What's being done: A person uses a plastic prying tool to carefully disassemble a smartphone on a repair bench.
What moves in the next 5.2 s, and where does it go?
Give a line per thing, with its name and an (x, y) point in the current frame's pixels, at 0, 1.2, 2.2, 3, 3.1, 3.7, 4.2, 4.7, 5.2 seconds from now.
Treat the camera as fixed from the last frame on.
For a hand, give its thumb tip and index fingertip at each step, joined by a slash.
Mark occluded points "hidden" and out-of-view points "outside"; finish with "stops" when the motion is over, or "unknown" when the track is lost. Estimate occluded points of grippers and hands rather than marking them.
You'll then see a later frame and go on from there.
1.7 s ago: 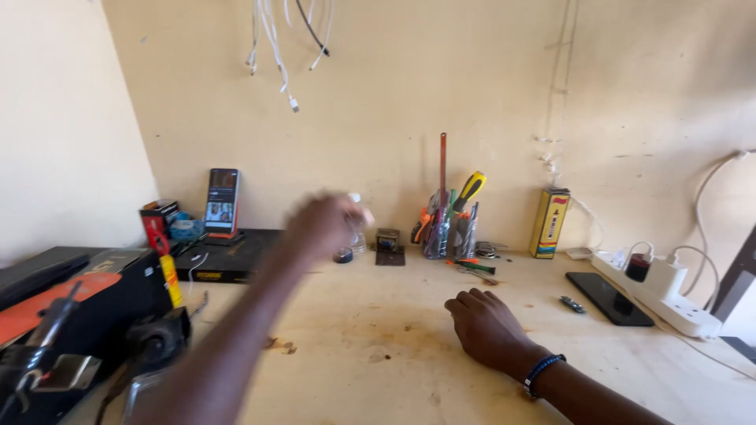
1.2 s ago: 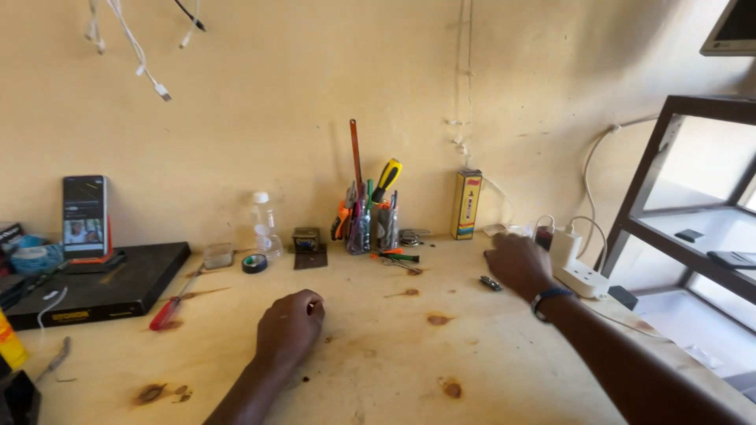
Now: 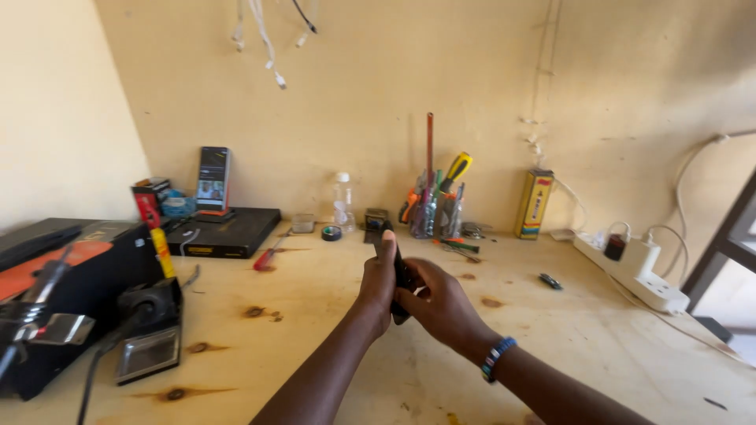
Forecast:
black smartphone: (398, 281) (385, 258) (437, 294) (429, 297) (428, 297) (427, 297) (427, 300) (413, 297) (408, 273)
left hand: (389, 232)/(414, 268) (386, 222)/(388, 240) (429, 261)/(420, 265) (421, 267)/(431, 284) (421, 268)/(431, 283) (420, 268)/(429, 284) (422, 267)/(429, 283) (409, 274)/(407, 279) (391, 255)/(399, 253)
right hand: (392, 292)/(395, 265) (404, 297)/(394, 282) (421, 263)/(418, 282) (486, 237)/(485, 237) (485, 228)/(483, 230) (487, 246)/(479, 249) (517, 238)/(505, 244) (484, 238)/(478, 237) (485, 255)/(479, 265)

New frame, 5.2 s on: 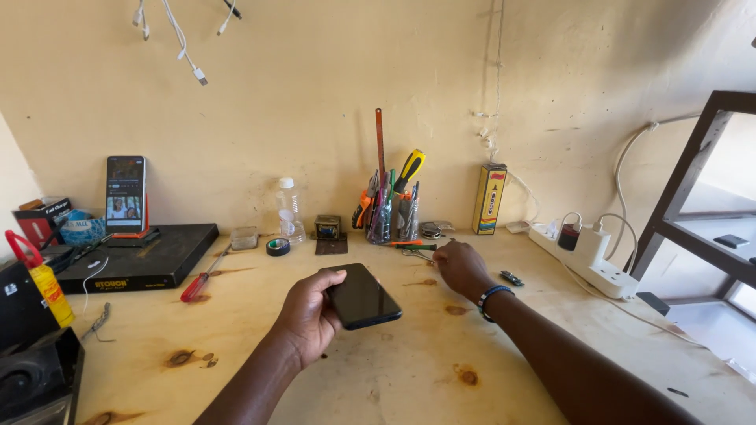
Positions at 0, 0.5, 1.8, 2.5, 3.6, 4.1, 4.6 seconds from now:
black smartphone: (360, 296) (343, 303) (359, 307) (361, 304) (347, 290) (351, 295) (354, 297)
left hand: (342, 274)/(351, 269) (333, 264)/(341, 269) (381, 258)/(340, 256) (390, 263)/(341, 245) (364, 262)/(329, 224) (375, 259)/(329, 229) (382, 262)/(336, 231)
right hand: (443, 258)/(438, 269) (434, 267)/(431, 270) (351, 240)/(347, 234) (355, 242)/(351, 236) (347, 234)/(336, 231) (353, 238)/(341, 234) (355, 239)/(343, 235)

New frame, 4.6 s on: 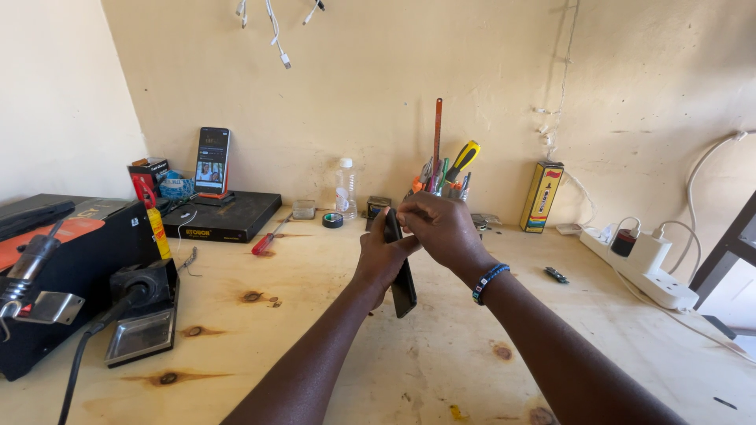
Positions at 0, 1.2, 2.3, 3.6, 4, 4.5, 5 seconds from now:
black smartphone: (400, 267) (413, 273) (426, 265) (427, 265) (427, 265) (426, 264) (404, 254)
small SIM card tray: hidden hidden hidden (390, 250) (325, 263) (314, 267) (314, 267)
thin metal ejector pin: (399, 220) (467, 255) hidden hidden hidden hidden (459, 266)
left hand: (431, 236)/(389, 208) (416, 242)/(411, 245) (400, 241)/(402, 243) (383, 247)/(382, 250) (310, 255)/(312, 265) (374, 229)/(375, 250) (391, 241)/(394, 254)
right hand: (407, 214)/(397, 209) (470, 261)/(466, 260) (404, 287)/(438, 240) (406, 287)/(445, 245) (398, 290)/(444, 248) (404, 288)/(435, 252) (469, 263)/(466, 256)

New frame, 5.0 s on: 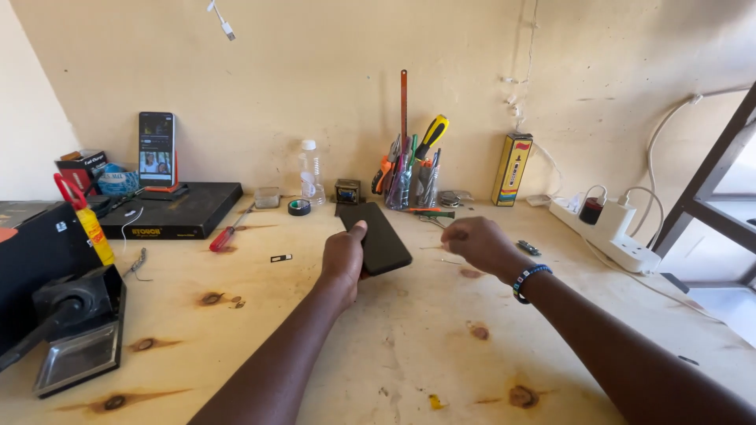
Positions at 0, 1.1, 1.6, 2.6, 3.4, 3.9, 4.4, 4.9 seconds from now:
black smartphone: (376, 238) (385, 248) (387, 248) (367, 233) (378, 242) (357, 240) stops
left hand: (361, 226)/(365, 239) (369, 230)/(355, 255) (372, 230)/(353, 255) (405, 239)/(371, 223) (372, 211)/(358, 232) (362, 211)/(343, 211) (378, 211)/(340, 209) (387, 210)/(333, 204)
right hand: (443, 243)/(439, 236) (491, 204)/(478, 206) (464, 190)/(452, 189) (393, 259)/(383, 249) (398, 258)/(396, 240) (398, 266)/(379, 262) stops

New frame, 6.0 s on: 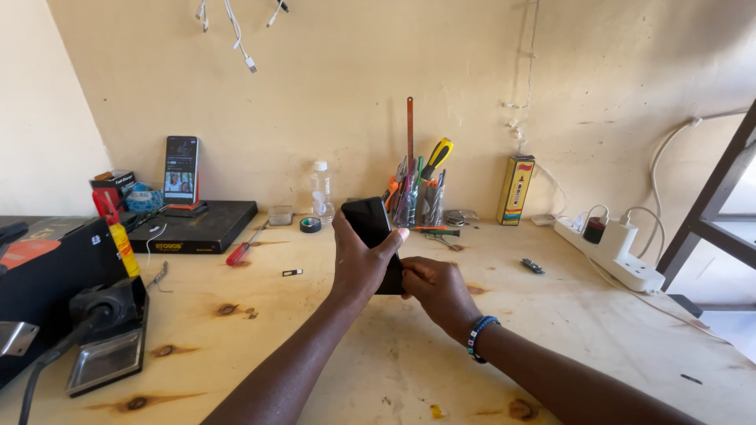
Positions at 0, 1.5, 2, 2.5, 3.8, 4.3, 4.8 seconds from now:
black smartphone: (376, 244) (383, 270) (374, 270) (367, 265) (355, 281) (355, 286) (362, 294)
orange plastic prying tool: (431, 228) (421, 193) (417, 247) (403, 242) (386, 268) (389, 274) (397, 266)
left hand: (406, 224)/(348, 205) (380, 220)/(379, 247) (380, 218)/(373, 245) (380, 217)/(344, 237) (344, 235)/(331, 260) (349, 238)/(332, 260) (362, 243)/(343, 261)
right hand: (408, 272)/(396, 269) (429, 207)/(423, 196) (407, 246)/(407, 244) (398, 245)/(403, 228) (376, 278)/(378, 265) (378, 285)/(378, 270) (386, 278)/(390, 259)

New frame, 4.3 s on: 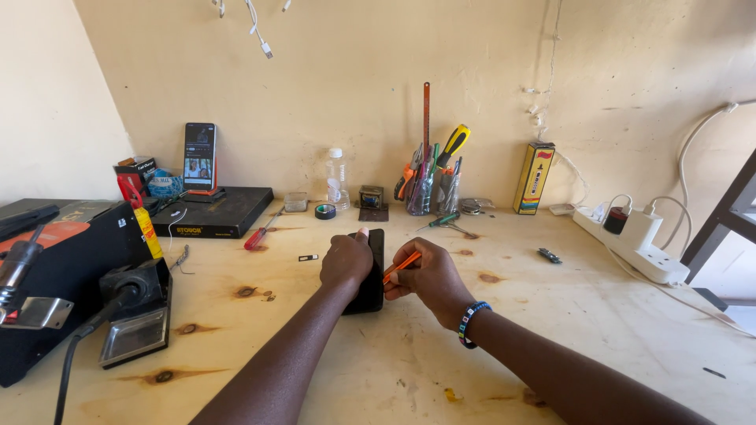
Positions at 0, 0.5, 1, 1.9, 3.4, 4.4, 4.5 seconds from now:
black smartphone: (369, 275) (375, 283) (395, 288) (393, 301) (378, 294) (372, 286) (371, 287)
orange plastic prying tool: (403, 264) (410, 256) (437, 242) (434, 248) stops
left hand: (363, 228)/(346, 249) (375, 233)/(356, 250) (402, 243)/(381, 261) (444, 276)/(395, 267) (430, 267)/(375, 260) (407, 262)/(377, 260) (409, 263)/(376, 261)
right hand: (391, 275)/(392, 260) (399, 268)/(403, 250) (424, 247)/(432, 232) (427, 257)/(437, 242) (422, 257)/(431, 242) (416, 251)/(427, 239) (416, 252)/(426, 239)

